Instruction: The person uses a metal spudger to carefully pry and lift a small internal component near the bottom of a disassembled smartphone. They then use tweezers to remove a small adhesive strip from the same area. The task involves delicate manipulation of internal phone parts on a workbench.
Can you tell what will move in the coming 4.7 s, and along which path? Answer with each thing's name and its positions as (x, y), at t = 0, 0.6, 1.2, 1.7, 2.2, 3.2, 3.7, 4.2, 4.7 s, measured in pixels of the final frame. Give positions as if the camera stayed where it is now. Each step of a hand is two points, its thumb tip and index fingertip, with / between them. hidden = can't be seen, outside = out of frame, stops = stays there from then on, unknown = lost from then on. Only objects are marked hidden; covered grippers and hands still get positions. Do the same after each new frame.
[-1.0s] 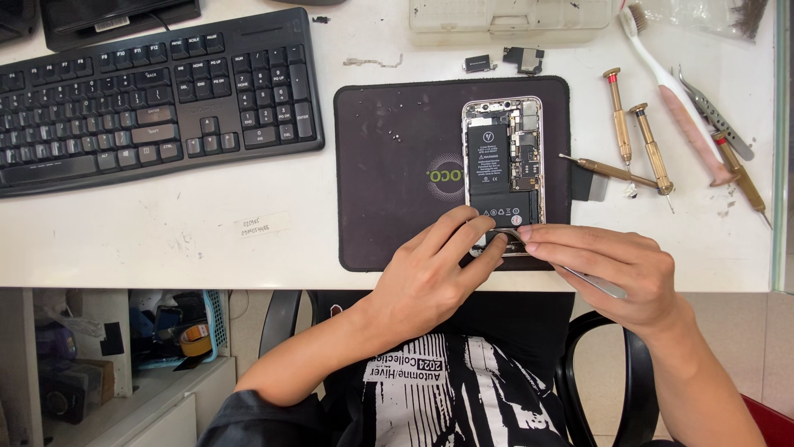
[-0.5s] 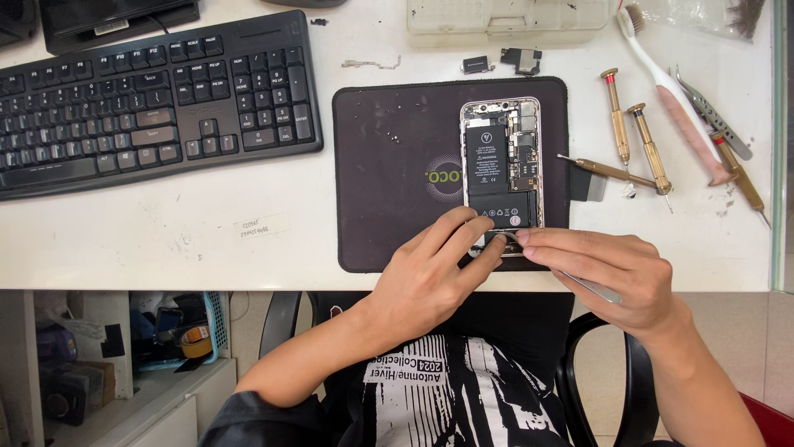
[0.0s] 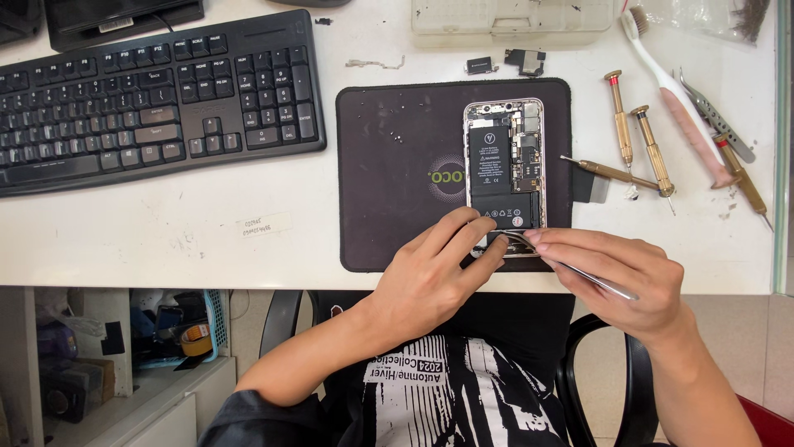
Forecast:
curved metal tweezers: (569, 266) (567, 260) (564, 258) (568, 255) (568, 254) (562, 243) (557, 219) (551, 240) (574, 234)
right hand: (545, 258)/(541, 243) (546, 254)/(541, 239) (540, 252)/(534, 236) (544, 247)/(540, 232) (545, 249)/(541, 234) (542, 239)/(536, 226) (542, 227)/(534, 217) (540, 239)/(531, 227) (550, 232)/(545, 218)

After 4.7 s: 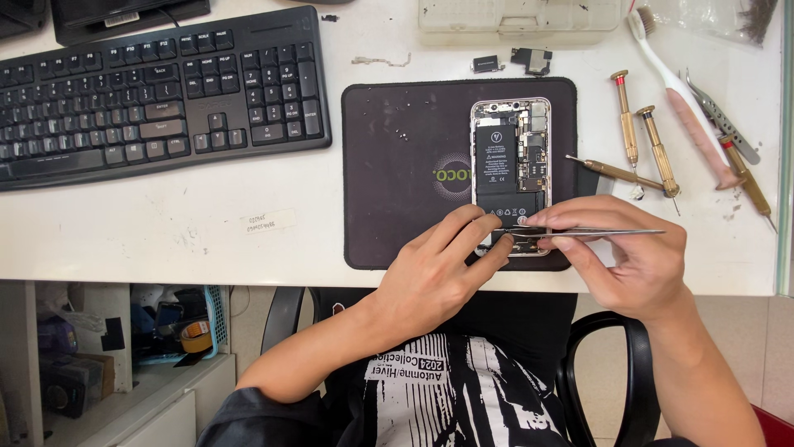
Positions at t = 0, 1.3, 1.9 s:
curved metal tweezers: (579, 232) (557, 241) (549, 190)
right hand: (555, 231)/(550, 216) (540, 234)/(533, 225) (536, 212)/(528, 203)

